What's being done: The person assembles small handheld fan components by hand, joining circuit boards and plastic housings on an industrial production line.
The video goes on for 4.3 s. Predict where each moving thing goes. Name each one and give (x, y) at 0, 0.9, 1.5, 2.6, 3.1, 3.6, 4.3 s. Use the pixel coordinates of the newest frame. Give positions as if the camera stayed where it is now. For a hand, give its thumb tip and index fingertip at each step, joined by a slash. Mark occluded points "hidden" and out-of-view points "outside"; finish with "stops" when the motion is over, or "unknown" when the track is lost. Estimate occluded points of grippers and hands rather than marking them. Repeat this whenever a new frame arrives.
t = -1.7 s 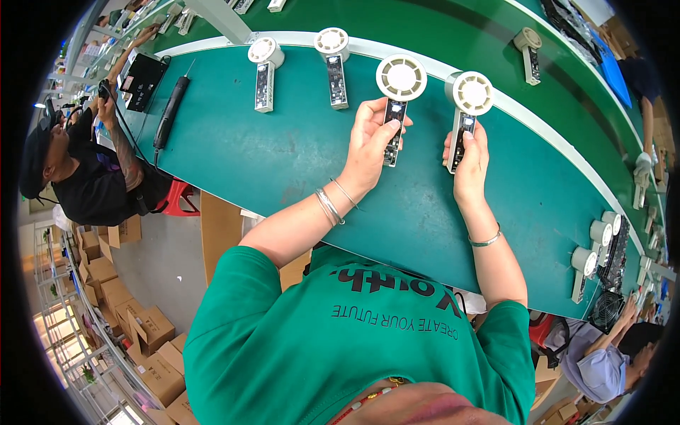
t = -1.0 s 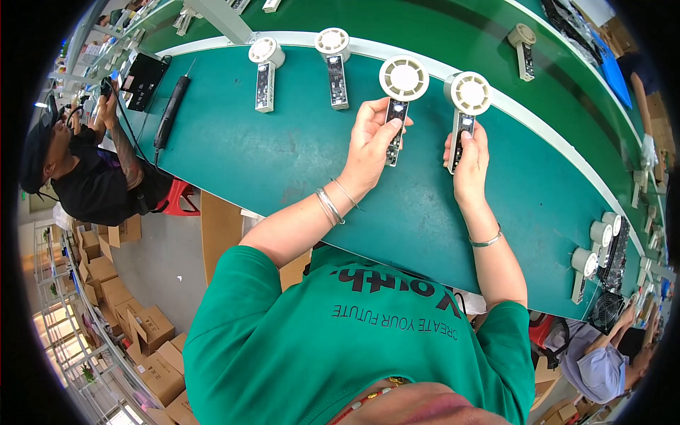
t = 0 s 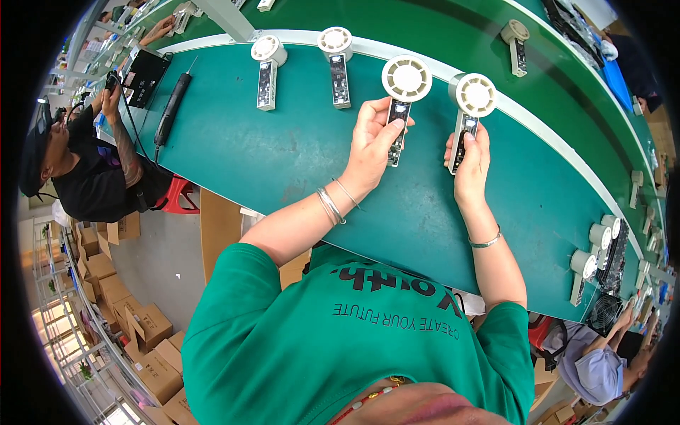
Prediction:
white handheld fan: (402, 104) (398, 103) (400, 104) (209, 94) (221, 92) stops
white handheld fan: (470, 118) (468, 118) (469, 118) (402, 65) stops
white handheld fan: (581, 275) (581, 275) (581, 275) (581, 275) (581, 275) (567, 249) (480, 133)
white handheld fan: (599, 244) (599, 244) (599, 244) (599, 244) (594, 236) (589, 231) (510, 141)
white handheld fan: (610, 233) (610, 233) (610, 233) (610, 233) (610, 233) (603, 225) (529, 132)
left hand: (398, 120)/(395, 104) (398, 120)/(393, 102) (400, 124)/(394, 103) (212, 92)/(211, 95) (564, 280)/(592, 285) (571, 235)/(574, 238) (476, 127)/(498, 113)
right hand: (471, 134)/(463, 118) (471, 134)/(462, 119) (465, 134)/(465, 119) (554, 137)/(565, 126) (587, 250)/(595, 244) (582, 234)/(591, 228) (524, 142)/(541, 133)

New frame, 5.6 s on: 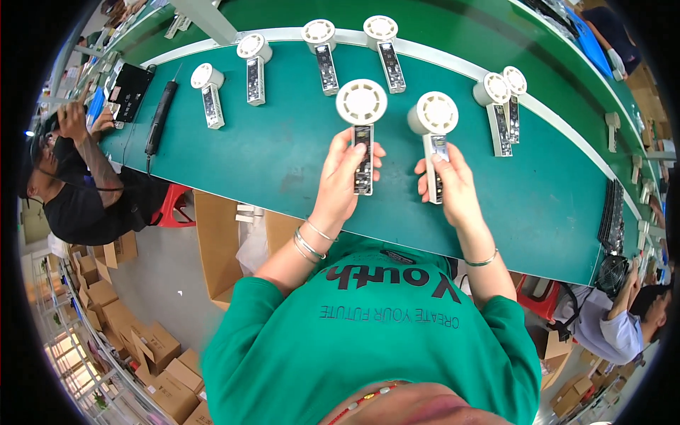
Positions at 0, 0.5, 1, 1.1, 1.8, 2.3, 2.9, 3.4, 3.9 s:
left hand: (364, 144)/(371, 133) (356, 154)/(358, 142) (363, 154)/(359, 139) (363, 153)/(360, 138) (359, 154)/(354, 136) (358, 154)/(354, 136) stops

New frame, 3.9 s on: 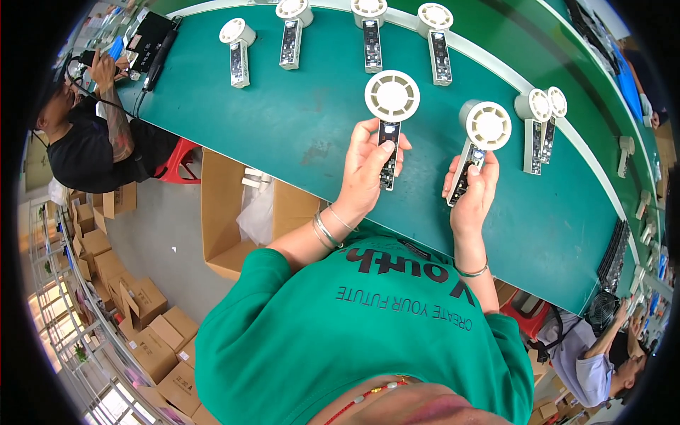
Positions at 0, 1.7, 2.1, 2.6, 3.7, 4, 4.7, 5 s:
white handheld fan: (390, 123) (393, 124) (391, 124) (338, 62) (343, 48) stops
white handheld fan: (477, 148) hidden (477, 147) (499, 90) (491, 78) stops
white handheld fan: (533, 126) (533, 126) (533, 126) (533, 126) (534, 125) (513, 140) (497, 130) (500, 133)
white handheld fan: (552, 121) (552, 121) (552, 121) (552, 121) (550, 120) (563, 146) (544, 150) (549, 155)
left hand: (390, 140)/(388, 120) (391, 141)/(391, 125) (390, 140)/(388, 122) (352, 78)/(343, 70) (536, 142)/(520, 125) (511, 153)/(505, 141) (487, 139)/(491, 128) (490, 142)/(492, 130)

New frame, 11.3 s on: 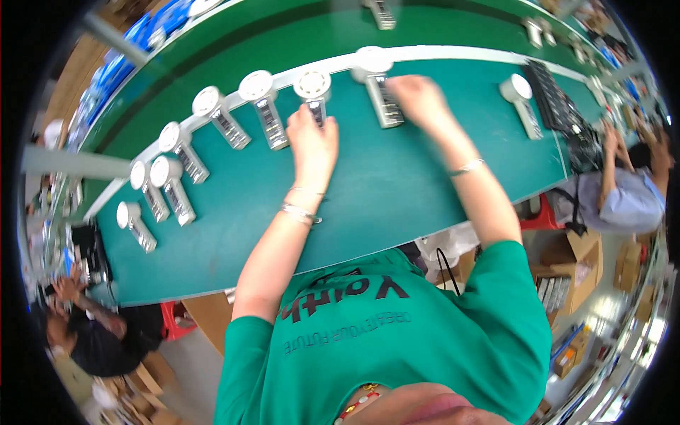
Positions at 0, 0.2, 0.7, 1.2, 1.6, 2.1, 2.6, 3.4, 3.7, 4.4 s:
white handheld fan: (379, 11) (379, 11) (372, 6) outside (222, 214) (235, 214) (239, 213) stops
white handheld fan: (522, 103) (524, 105) (520, 108) (458, 119) (347, 149) (285, 204) (294, 197) (290, 196) (291, 196) hidden
left hand: (329, 121)/(311, 108) (339, 64)/(313, 40) (396, 21)/(382, 18) (299, 2)/(323, 22) (226, 230)/(241, 223) (237, 233)/(244, 217) (240, 229)/(246, 214) (243, 231)/(244, 214) stops
right hand: (395, 83)/(401, 87) (524, 92)/(540, 91) (516, 116)/(517, 112) (488, 74)/(487, 63) (374, 153)/(364, 138) (308, 207)/(299, 196) (313, 203)/(304, 188) stops

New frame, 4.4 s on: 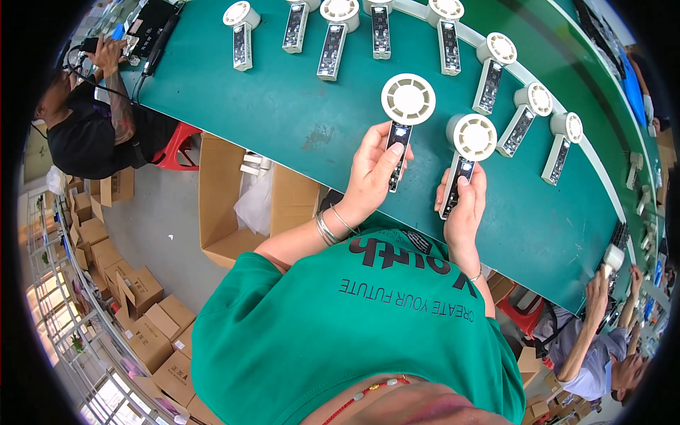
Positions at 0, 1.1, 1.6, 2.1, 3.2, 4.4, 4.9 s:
white handheld fan: (403, 125) (402, 127) (405, 129) (402, 127) (407, 130) (572, 145) (580, 158)
white handheld fan: hidden (465, 161) (464, 161) (464, 160) (463, 159) (586, 194) (586, 194)
white handheld fan: (611, 263) (611, 263) (611, 263) (611, 263) (611, 263) (611, 263) (634, 302)
left hand: (399, 145)/(402, 127) (398, 144)/(402, 131) (400, 146)/(403, 130) (398, 145)/(401, 130) (404, 148)/(406, 132) (572, 166)/(565, 143) (588, 204)/(600, 169)

